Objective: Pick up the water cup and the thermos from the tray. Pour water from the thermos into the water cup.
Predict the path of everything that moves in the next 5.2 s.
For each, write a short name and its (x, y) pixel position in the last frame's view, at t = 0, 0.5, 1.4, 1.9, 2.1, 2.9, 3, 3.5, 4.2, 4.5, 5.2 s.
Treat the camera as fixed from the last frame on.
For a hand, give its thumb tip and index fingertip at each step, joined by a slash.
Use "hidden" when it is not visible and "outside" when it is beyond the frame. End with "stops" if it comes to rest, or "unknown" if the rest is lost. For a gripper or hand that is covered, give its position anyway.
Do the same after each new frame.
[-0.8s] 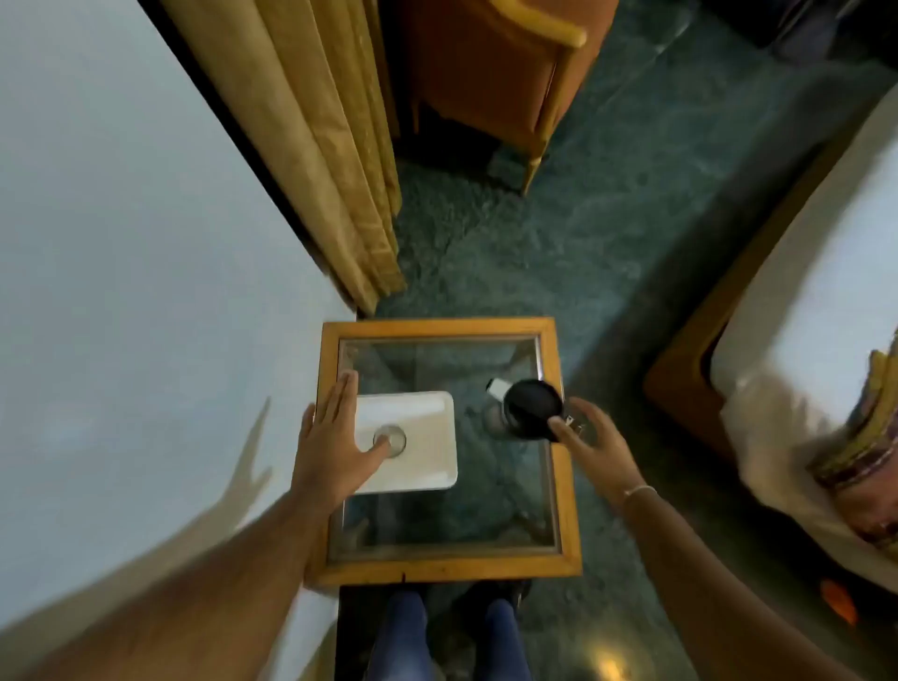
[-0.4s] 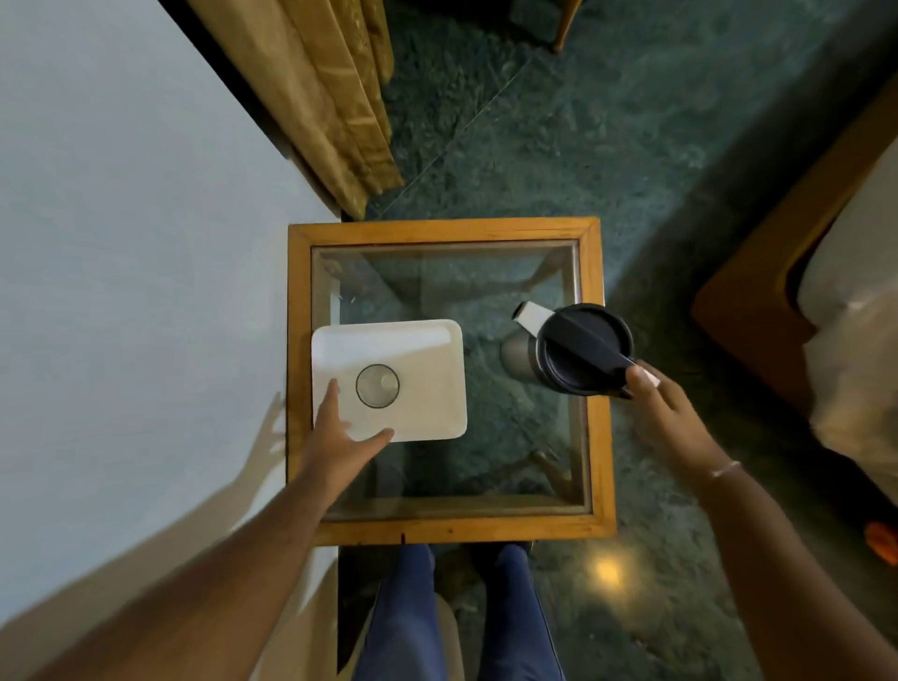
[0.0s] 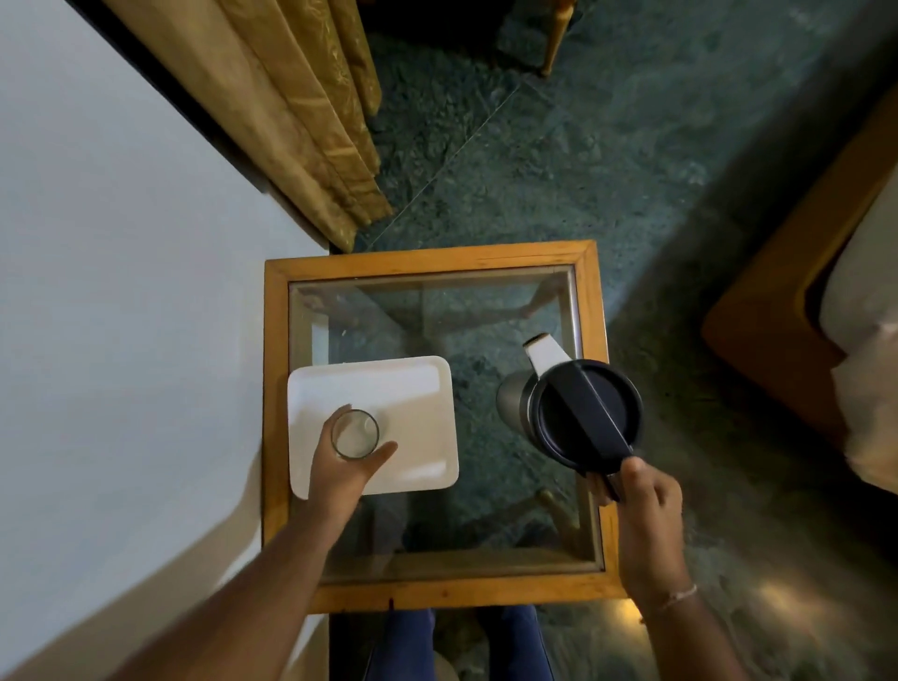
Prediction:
steel thermos with black lid: (568, 410) (571, 391) hidden hidden hidden hidden hidden hidden hidden hidden hidden
right hand: (619, 453)/(607, 507) (706, 412)/(619, 436) unknown

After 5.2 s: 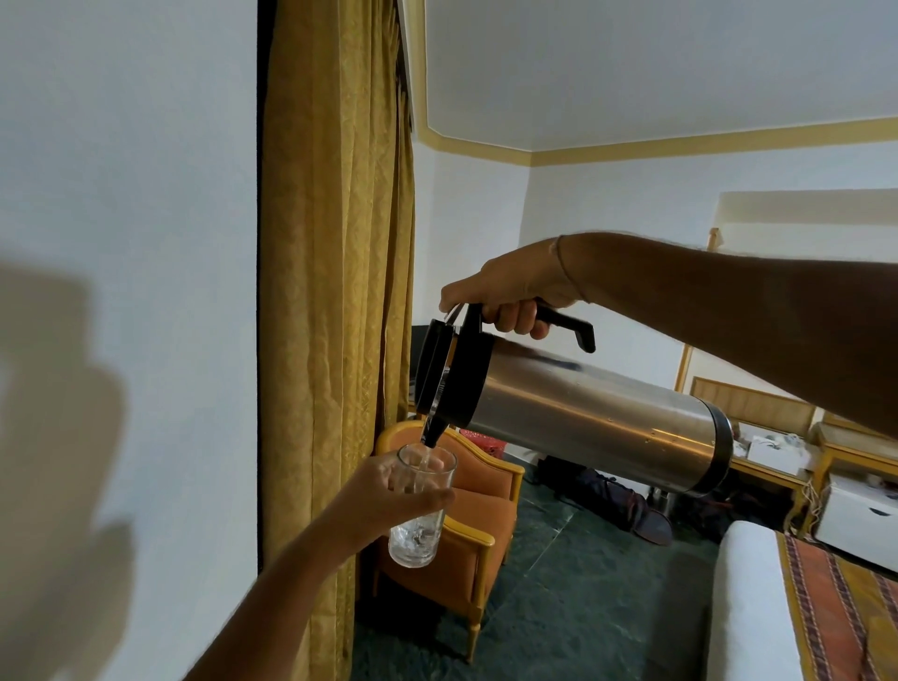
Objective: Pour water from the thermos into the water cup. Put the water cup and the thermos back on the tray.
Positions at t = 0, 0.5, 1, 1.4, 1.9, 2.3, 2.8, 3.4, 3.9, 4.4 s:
clear drinking glass: (420, 506) (421, 501) (417, 491) (420, 492) (422, 490) (421, 487) (422, 487) (404, 486) (386, 567) outside
steel thermos with black lid: (574, 410) (572, 411) (572, 407) (572, 403) (571, 395) (571, 385) (574, 398) (518, 433) (522, 514) outside
left hand: (446, 494)/(441, 466) (451, 486)/(441, 460) (445, 481)/(435, 448) (451, 479)/(444, 453) (452, 481)/(440, 452) (451, 478)/(438, 448) (452, 475)/(441, 447) (438, 474)/(429, 447) (413, 580)/(401, 541) outside
right hand: (446, 311)/(488, 333) (454, 303)/(492, 322) (451, 310)/(496, 318) (448, 311)/(494, 318) (445, 302)/(488, 323) (444, 294)/(492, 309) (453, 294)/(502, 292) (548, 264)/(579, 332) (589, 433)/(591, 472) outside

